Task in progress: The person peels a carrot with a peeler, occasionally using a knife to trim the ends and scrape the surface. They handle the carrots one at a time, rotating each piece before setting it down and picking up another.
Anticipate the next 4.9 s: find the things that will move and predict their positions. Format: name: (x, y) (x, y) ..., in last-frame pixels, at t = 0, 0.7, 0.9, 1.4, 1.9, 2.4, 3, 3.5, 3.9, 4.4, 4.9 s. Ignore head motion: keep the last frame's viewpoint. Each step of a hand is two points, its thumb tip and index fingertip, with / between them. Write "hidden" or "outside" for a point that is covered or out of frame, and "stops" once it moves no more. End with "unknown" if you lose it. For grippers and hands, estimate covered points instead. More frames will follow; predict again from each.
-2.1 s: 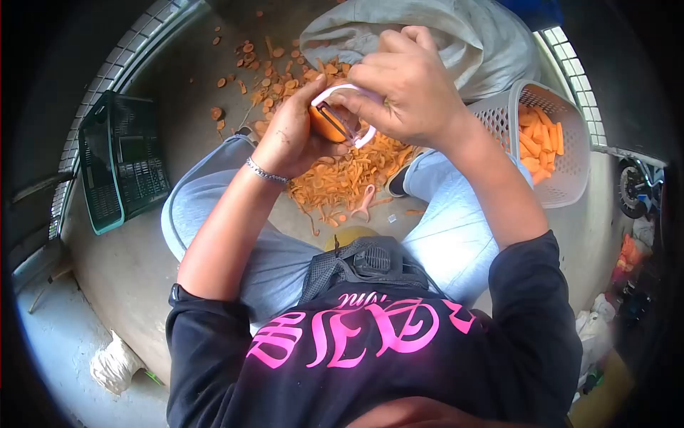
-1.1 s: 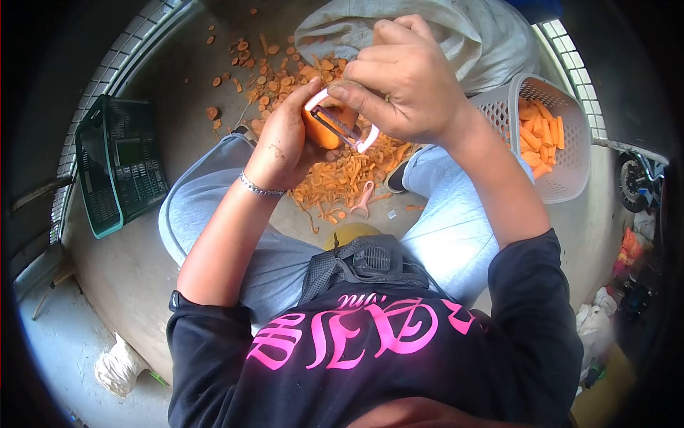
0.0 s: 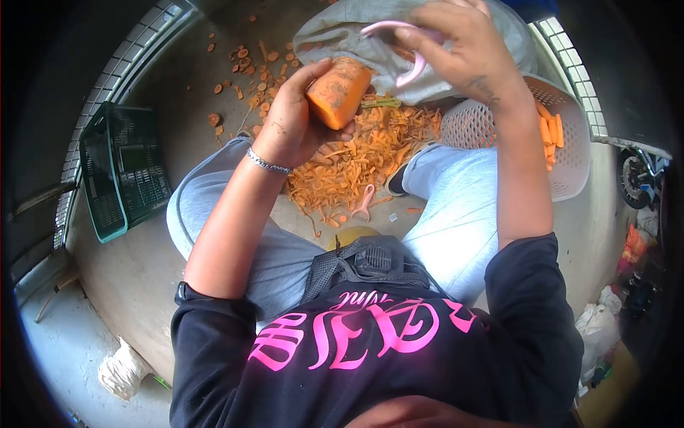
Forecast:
thick carrot piece: (339, 93) (337, 112) (333, 112) (335, 119) (333, 128) (337, 130) (338, 121) (341, 128) (321, 125) (287, 123) (293, 119)
pink Y-shaped peeler: (407, 41) (359, 93) (388, 47) (366, 102) (395, 49) (373, 105) (405, 58) (358, 110) (366, 67) (294, 99) (293, 97)
left hand: (325, 61)/(359, 79) (320, 77)/(348, 81) (312, 77)/(358, 95) (323, 74)/(359, 92) (310, 77)/(362, 103) (324, 79)/(363, 95) (320, 77)/(361, 103) (331, 88)/(364, 108) (307, 95)/(335, 108) (274, 91)/(308, 94) (270, 90)/(311, 94)
right hand: (407, 36)/(423, 39) (348, 80)/(368, 77) (381, 37)/(401, 41) (364, 56)/(354, 44) (394, 18)/(398, 14) (368, 57)/(362, 41) (400, 19)/(401, 10) (353, 75)/(358, 56) (359, 39)/(360, 25) (276, 58)/(272, 38) (273, 62)/(277, 46)

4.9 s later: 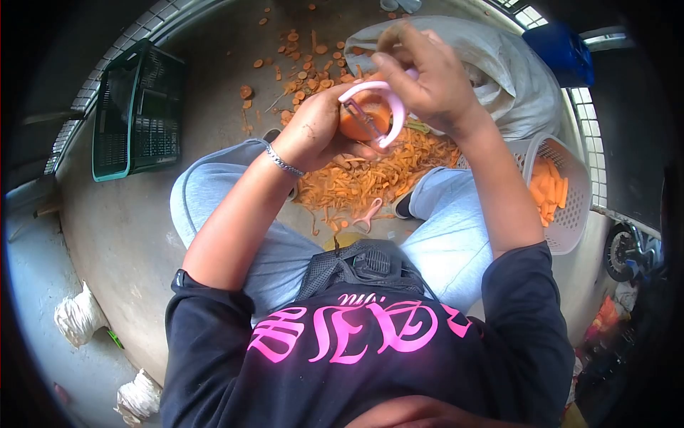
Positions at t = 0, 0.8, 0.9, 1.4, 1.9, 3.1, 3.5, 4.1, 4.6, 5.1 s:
thick carrot piece: (363, 118) (368, 121) (368, 117) (377, 119) (382, 127) (381, 123) stops
pink Y-shaped peeler: (383, 100) (413, 93) (431, 70) (426, 103) (421, 110) (421, 108) (437, 105) (416, 112) (410, 114) (447, 78)
left hand: (354, 84)/(385, 100) (369, 87)/(392, 116) (368, 83)/(388, 117) (381, 84)/(402, 106) (390, 93)/(410, 115) (384, 86)/(404, 115) (379, 81)/(405, 109) (380, 83)/(402, 105) (380, 89)/(396, 110) (370, 84)/(394, 113)
right hand: (379, 61)/(384, 49) (418, 56)/(424, 45) (440, 41)/(449, 33) (431, 65)/(437, 55) (419, 73)/(426, 57) (416, 72)/(423, 59) (438, 70)/(448, 60) (411, 82)/(420, 66) (407, 87)/(416, 68) (452, 50)/(461, 47)

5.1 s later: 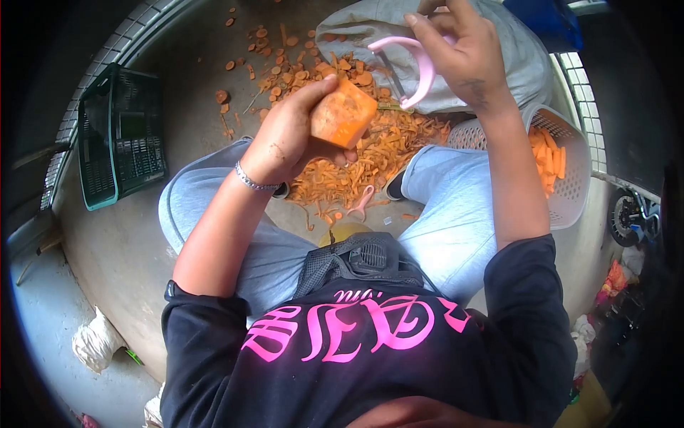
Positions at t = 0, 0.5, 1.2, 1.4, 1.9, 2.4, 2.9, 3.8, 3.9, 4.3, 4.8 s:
thick carrot piece: (343, 113) (349, 111) (353, 122) (350, 125) (353, 130) (340, 120) (346, 123) (342, 119) (343, 121) (346, 126) (344, 128)
pink Y-shaped peeler: (415, 57) (376, 99) (377, 109) (424, 50) (375, 113) (431, 54) (372, 114) (371, 106) stops
left hand: (327, 76)/(360, 103) (324, 69)/(356, 92) (334, 76)/(362, 102) (327, 84)/(353, 105) (341, 104)/(358, 104) (321, 83)/(349, 106) (332, 81)/(356, 105) (321, 78)/(356, 96) (325, 78)/(357, 95) (335, 92)/(361, 100) (334, 93)/(358, 100)
right hand: (416, 23)/(426, 18) (372, 54)/(386, 36) (365, 69)/(376, 51) (418, 19)/(435, 12) (359, 75)/(370, 57) (433, 19)/(449, 23) (359, 78)/(370, 60) (366, 65)/(378, 46) (365, 67)/(376, 49) (354, 76)/(366, 53) (367, 63)/(374, 47)

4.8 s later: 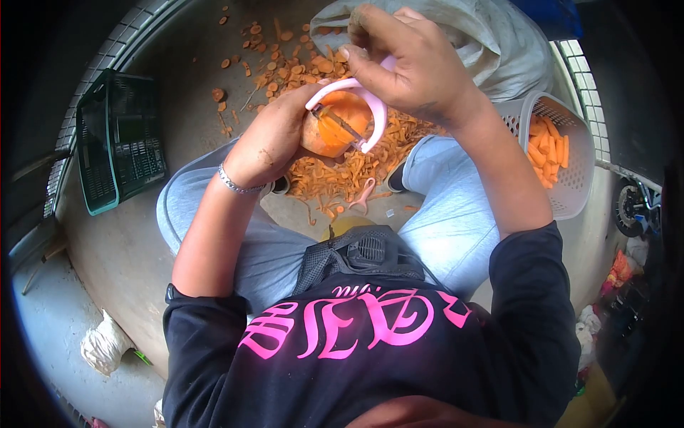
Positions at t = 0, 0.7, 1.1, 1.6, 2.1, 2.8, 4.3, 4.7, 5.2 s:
thick carrot piece: (336, 122) (334, 118) (340, 122) (320, 116) (333, 124) (330, 103) (334, 113) (340, 122) (340, 126)
pink Y-shaped peeler: (359, 98) (375, 95) (363, 110) (422, 22) (384, 76) (372, 94) (403, 68) (379, 112) (375, 111)
left hand: (323, 87)/(349, 92) (311, 74)/(347, 95) (324, 81)/(349, 94) (292, 74)/(333, 98) (320, 85)/(355, 107) (314, 71)/(356, 86) (326, 71)/(363, 95) (339, 82)/(374, 103) (337, 78)/(363, 113)
right hand: (354, 53)/(360, 37) (371, 44)/(383, 30) (355, 63)/(369, 45) outside (380, 31)/(391, 27) (374, 47)/(387, 36) (402, 35)/(419, 25) (371, 72)/(381, 39) (366, 61)/(381, 43)

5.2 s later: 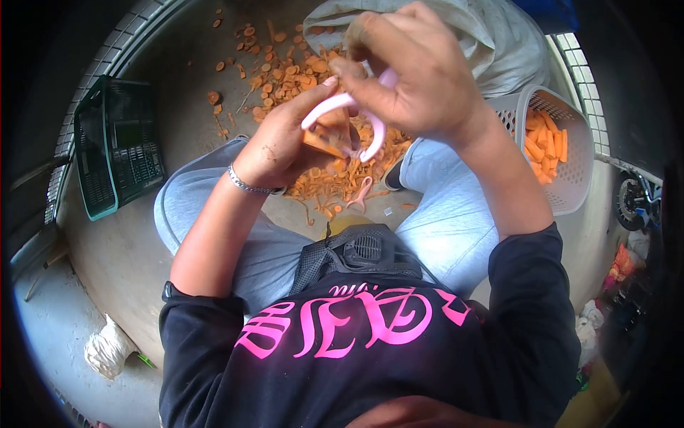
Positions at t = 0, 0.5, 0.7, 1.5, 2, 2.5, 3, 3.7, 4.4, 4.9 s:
thick carrot piece: (327, 126) (326, 119) (329, 116) (324, 136) (328, 110) (325, 110) (323, 109) (331, 112) (330, 109) (330, 120)
pink Y-shaped peeler: (357, 110) (357, 111) (353, 117) (398, 71) (365, 108) (350, 106) (350, 101) (359, 107) (356, 114) (405, 37)
left hand: (322, 78)/(350, 112) (325, 88)/(354, 105) (316, 77)/(349, 110) (323, 91)/(355, 119) (319, 71)/(351, 91) (311, 75)/(341, 90) (314, 70)/(336, 88) (317, 72)/(348, 98) (315, 75)/(348, 84) (311, 77)/(339, 100)
right hand: (346, 59)/(360, 40) (347, 74)/(360, 47) (339, 83)/(351, 53) (395, 34)/(408, 26) (358, 70)/(371, 56) (342, 73)/(356, 56) (352, 50)/(368, 34) (351, 70)/(368, 40) (343, 75)/(357, 61) (404, 6)/(424, 5)

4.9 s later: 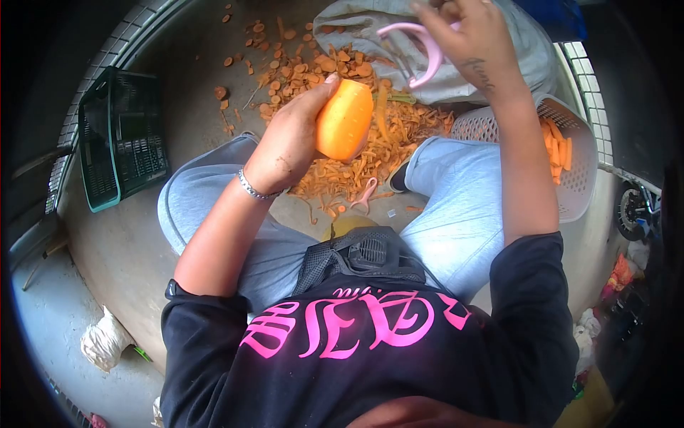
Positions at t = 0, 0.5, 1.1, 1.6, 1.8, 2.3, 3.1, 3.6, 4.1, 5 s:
thick carrot piece: (343, 120) (347, 110) (344, 100) (340, 106) (347, 118) (353, 109) (328, 101) (345, 96) (333, 98) (362, 148)
pink Y-shaped peeler: (422, 41) (379, 115) (435, 30) (392, 76) (381, 75) (381, 76) (432, 23) (390, 71) (422, 31) (438, 48)
left hand: (326, 75)/(353, 100) (336, 72)/(369, 89) (378, 117)/(364, 93) (368, 128)/(343, 89) (378, 144)/(357, 115) (384, 129)/(353, 97) (362, 124)/(342, 85) (372, 116)/(346, 71) (365, 118)/(341, 78) (376, 169)/(379, 113)
right hand: (423, 9)/(442, 10) (366, 75)/(385, 59) outside/(432, 2) (383, 39)/(392, 43) (376, 41)/(395, 40) (378, 43)/(396, 40) outside/(445, 0) (404, 27)/(416, 29) outside/(447, 2) (447, 7)/(458, 7)

